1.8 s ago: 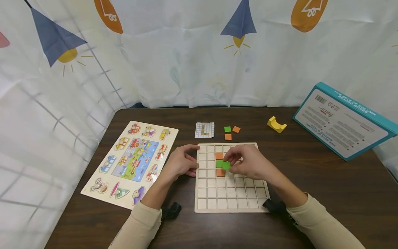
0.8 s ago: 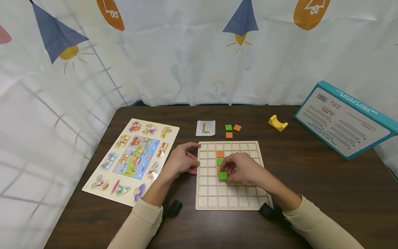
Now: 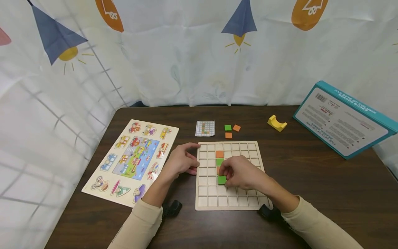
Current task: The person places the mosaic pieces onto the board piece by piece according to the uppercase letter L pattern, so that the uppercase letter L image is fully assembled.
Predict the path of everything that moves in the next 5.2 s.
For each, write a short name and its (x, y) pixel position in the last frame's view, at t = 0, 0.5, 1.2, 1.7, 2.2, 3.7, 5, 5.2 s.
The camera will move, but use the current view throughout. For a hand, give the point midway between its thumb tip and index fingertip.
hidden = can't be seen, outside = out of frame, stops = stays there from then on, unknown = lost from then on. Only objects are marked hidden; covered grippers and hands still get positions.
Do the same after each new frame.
right hand: (218, 184) (218, 184) (218, 183) (218, 182) (221, 172) (232, 128) stops

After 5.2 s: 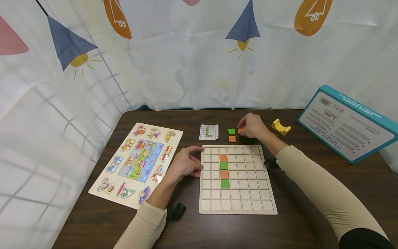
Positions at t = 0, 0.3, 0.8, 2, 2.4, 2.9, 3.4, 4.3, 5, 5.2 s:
orange square mosaic tile: (240, 131) (240, 132) (241, 133) (243, 145) (242, 151) (239, 161) (236, 167) (229, 182) (227, 191) (226, 192)
right hand: (235, 132) (235, 132) (236, 134) (237, 146) (237, 154) (234, 164) (231, 170) (225, 185) (223, 195) (222, 196)

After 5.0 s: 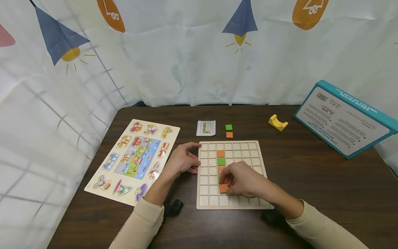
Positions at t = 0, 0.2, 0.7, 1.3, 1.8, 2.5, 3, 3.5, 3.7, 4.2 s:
right hand: (220, 192) (219, 193) (219, 193) (218, 193) (218, 187) (226, 154) (227, 132) (226, 127) stops

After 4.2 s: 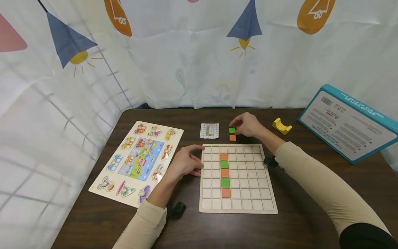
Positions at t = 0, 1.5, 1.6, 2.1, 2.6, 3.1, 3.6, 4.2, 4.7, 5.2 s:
green square mosaic tile: (232, 130) (235, 130) (235, 130) (237, 134) (237, 141) (237, 151) (236, 163) (236, 174) (237, 180) (236, 189)
right hand: (227, 130) (229, 131) (230, 131) (231, 134) (232, 143) (232, 154) (231, 165) (233, 175) (234, 181) (232, 192)

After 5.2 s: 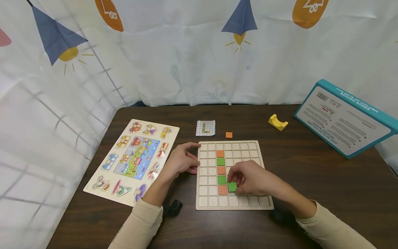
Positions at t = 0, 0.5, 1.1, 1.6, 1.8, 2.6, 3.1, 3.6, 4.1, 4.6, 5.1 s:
right hand: (228, 190) (228, 194) (228, 193) (227, 192) (228, 189) (231, 170) (229, 151) (227, 136) (224, 135) stops

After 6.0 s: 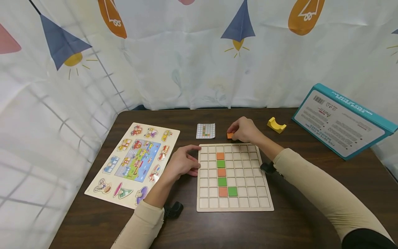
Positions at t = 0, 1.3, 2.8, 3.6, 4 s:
orange square mosaic tile: (230, 136) (233, 138) (240, 156) (242, 169) (243, 175)
right hand: (225, 137) (228, 139) (236, 158) (238, 171) (239, 178)

